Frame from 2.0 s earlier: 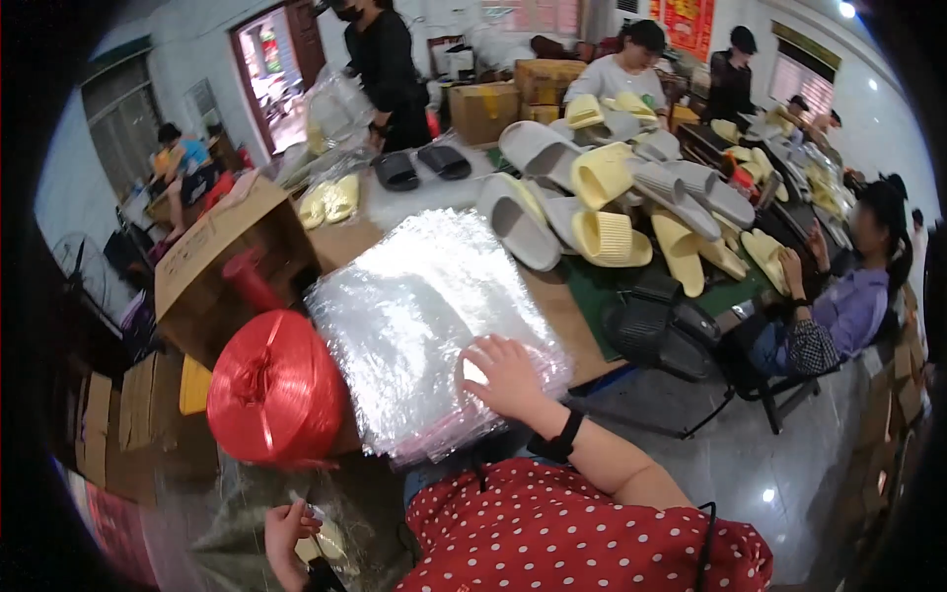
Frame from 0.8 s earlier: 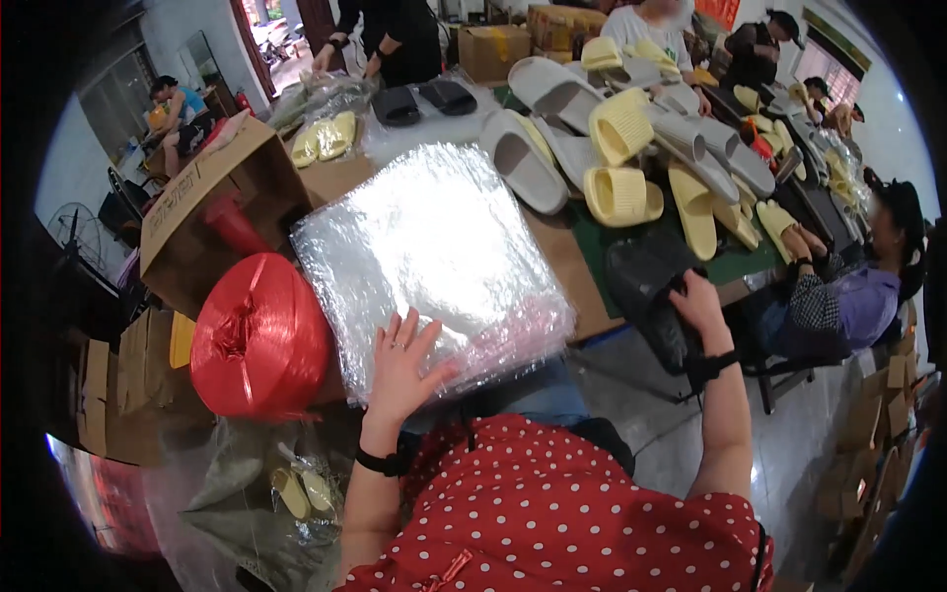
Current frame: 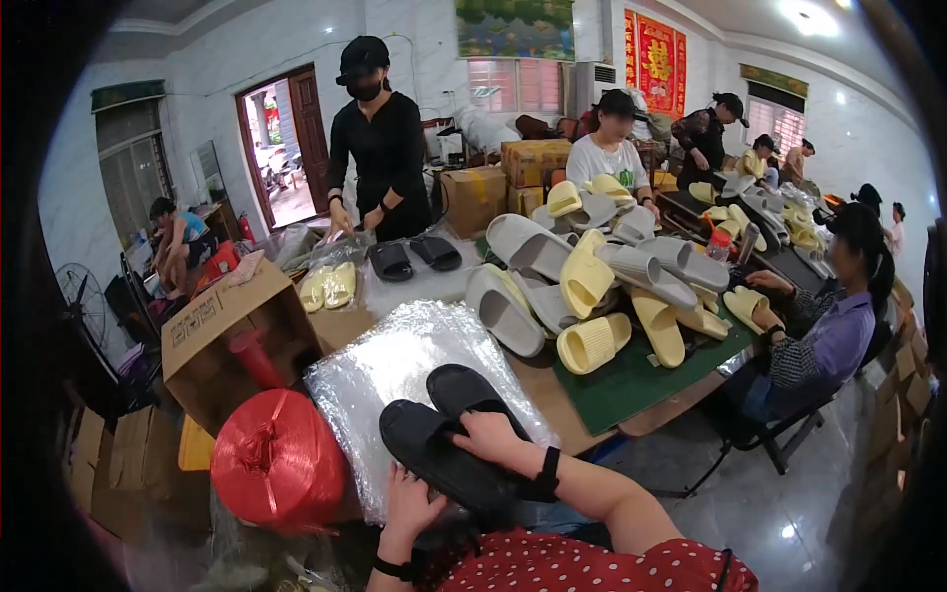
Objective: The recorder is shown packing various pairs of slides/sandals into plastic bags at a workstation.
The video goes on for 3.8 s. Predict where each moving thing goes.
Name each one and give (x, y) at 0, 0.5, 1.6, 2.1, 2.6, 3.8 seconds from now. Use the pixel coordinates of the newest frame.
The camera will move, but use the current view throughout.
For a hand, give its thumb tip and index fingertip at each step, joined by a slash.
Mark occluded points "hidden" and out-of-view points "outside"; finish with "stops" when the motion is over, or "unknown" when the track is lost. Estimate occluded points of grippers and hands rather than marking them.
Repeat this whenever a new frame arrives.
pair of black slides: (456, 437) (518, 420) (472, 439) (420, 385) (423, 404) (423, 404)
clear plastic bag: (414, 388) (414, 388) (410, 405) (420, 413) (428, 417) (430, 420)
left hand: (448, 495)/(436, 465) (431, 471)/(435, 451) (462, 458)/(472, 427) (416, 464)/(416, 427) (390, 481)/(371, 446) (384, 487)/(371, 458)
right hand: (450, 436)/(464, 424) (532, 422)/(552, 421) (482, 444)/(501, 437) (410, 377)/(432, 370) (487, 471)/(485, 437) (532, 433)/(521, 397)

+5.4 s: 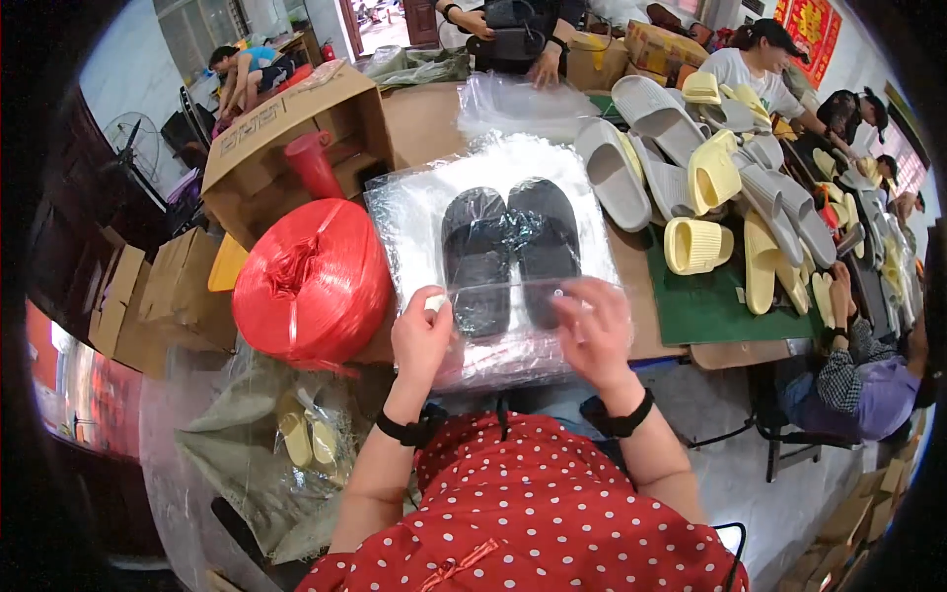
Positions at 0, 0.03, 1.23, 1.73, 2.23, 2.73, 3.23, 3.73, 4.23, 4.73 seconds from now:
pair of black slides: (511, 258) (512, 257) (499, 254) (499, 254) (499, 254) (502, 247) (526, 236) (566, 235) (478, 240) (206, 388)
clear plastic bag: (507, 263) (509, 263) (497, 259) (497, 259) (497, 259) (499, 251) (524, 240) (563, 239) (477, 240) (206, 388)
right hand: (564, 318)/(565, 289) (543, 329)/(536, 300) (512, 331)/(506, 298) unknown

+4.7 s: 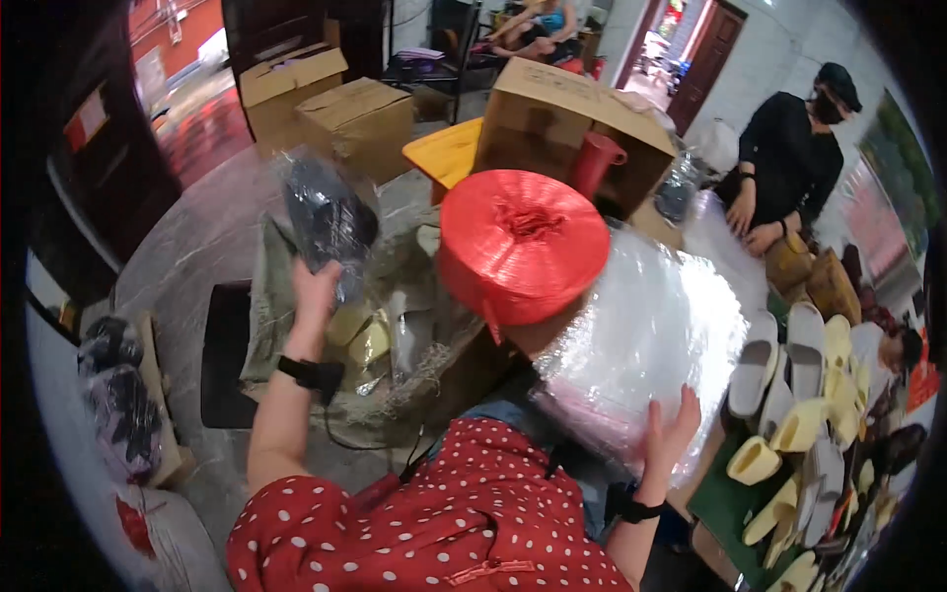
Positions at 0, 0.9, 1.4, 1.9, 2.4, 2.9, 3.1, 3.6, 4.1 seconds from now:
pair of yellow slides: hidden (810, 517) (810, 517) (810, 517) (763, 492) (758, 507) (791, 499) (674, 383) (680, 376)
left hand: (337, 261)/(324, 250) (442, 308)/(438, 314) (594, 411)/(618, 373) (580, 413)/(597, 373) (584, 414)/(603, 374) (582, 417)/(600, 376) (587, 415)/(607, 374) (582, 421)/(595, 379) (586, 420)/(604, 380)
right hand: (656, 406)/(685, 389) (629, 396)/(654, 385) (790, 560)/(802, 577) (815, 503)/(833, 500) (734, 511)/(760, 509) (729, 524)/(739, 519) (743, 524)/(754, 518) (650, 372)/(664, 375) (654, 361)/(670, 368)

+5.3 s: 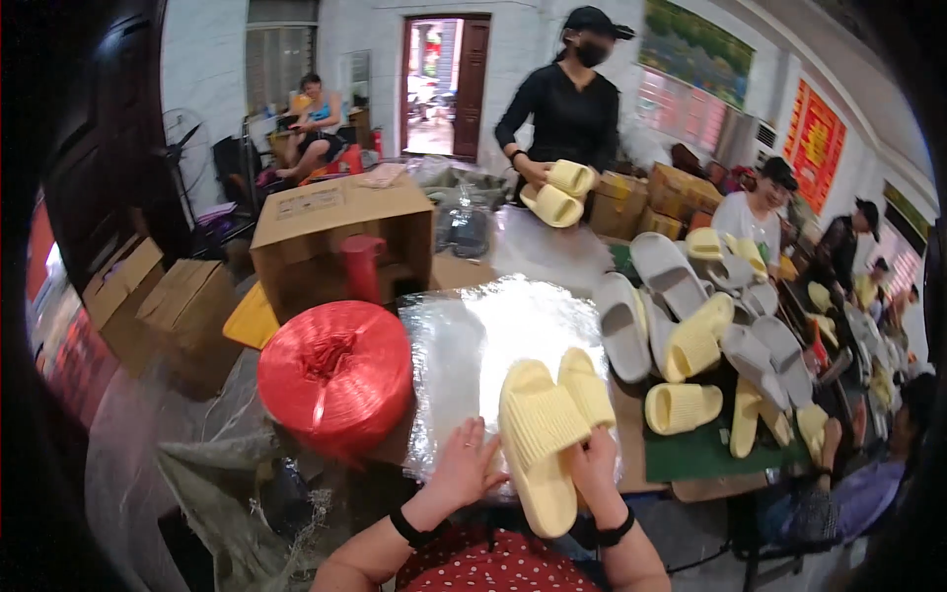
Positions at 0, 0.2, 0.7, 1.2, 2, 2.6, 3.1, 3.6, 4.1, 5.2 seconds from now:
pair of yellow slides: (553, 429) (568, 436) (629, 462) (569, 477) (564, 488) (544, 470) (554, 442) (541, 458) (534, 387) (515, 381)
clear plastic bag: (496, 377) (496, 377) (508, 389) (503, 374) (509, 376) (512, 383) (510, 383) (508, 383) (519, 389) (514, 398)
left hand: (504, 473)/(493, 435) (507, 473)/(503, 432) (511, 450)/(511, 432) (513, 419)/(520, 401) (527, 467)/(552, 444) (522, 452)/(549, 421) unknown
right hand: (569, 439)/(573, 429) (581, 445)/(585, 435) (638, 464)/(637, 448) (586, 495)/(592, 469) (555, 504)/(568, 488) (540, 490)/(552, 481) (557, 464)/(560, 450) (543, 477)/(552, 459) (535, 394)/(543, 391) unknown

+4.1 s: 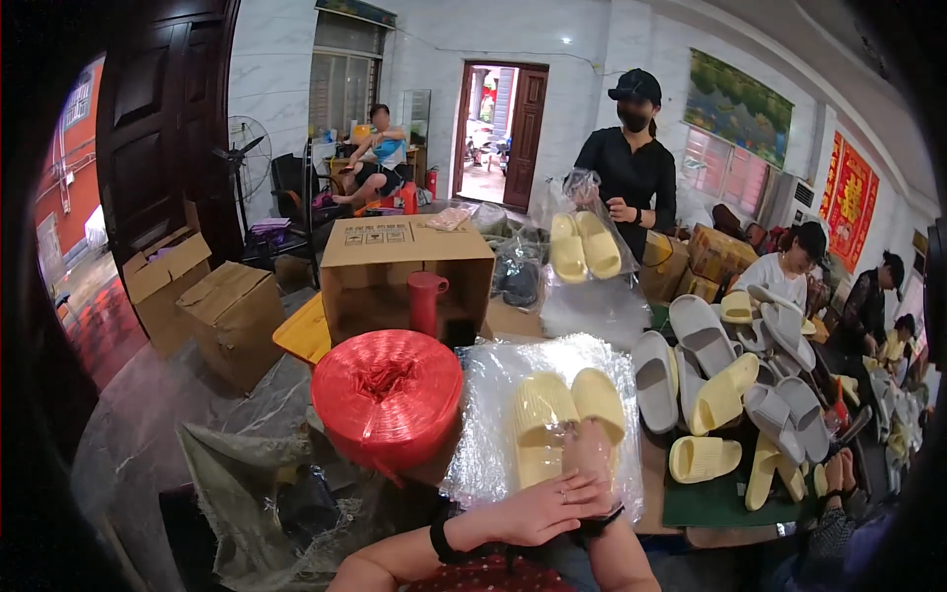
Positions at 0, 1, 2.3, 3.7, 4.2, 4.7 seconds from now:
pair of yellow slides: (568, 429) (553, 421) (557, 415) (558, 421) (582, 412) (594, 419)
clear plastic bag: (555, 429) (550, 437) (554, 428) (557, 426) (581, 416) (594, 422)
left hand: (576, 524)/(606, 504) (502, 471)/(495, 437) (473, 438)/(474, 435) (511, 463)/(492, 433) (526, 466)/(518, 436) (518, 484)/(515, 447)

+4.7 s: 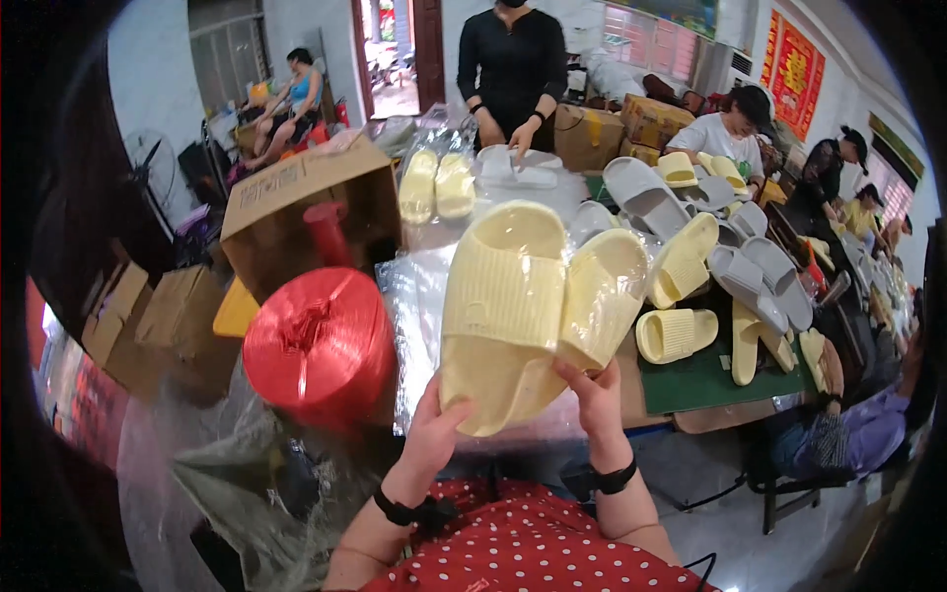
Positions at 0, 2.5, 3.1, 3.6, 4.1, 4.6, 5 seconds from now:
pair of yellow slides: (536, 311) (301, 504) (301, 504) (301, 504) (301, 504) (301, 504) hidden
clear plastic bag: (536, 314) (302, 503) (302, 503) (302, 503) (302, 503) (302, 503) hidden
pair of yellow slides: (679, 296) (679, 296) (679, 296) (674, 288) (583, 294) (515, 328) (496, 335)
left hand: (470, 405)/(457, 361) (451, 436)/(442, 391) (498, 429)/(489, 379) unknown
right hand: (554, 364)/(564, 336) (542, 377)/(558, 351) (677, 319)/(717, 298) (670, 289)/(692, 269) (591, 282)/(578, 275) (517, 319)/(522, 301) (482, 350)/(485, 318)

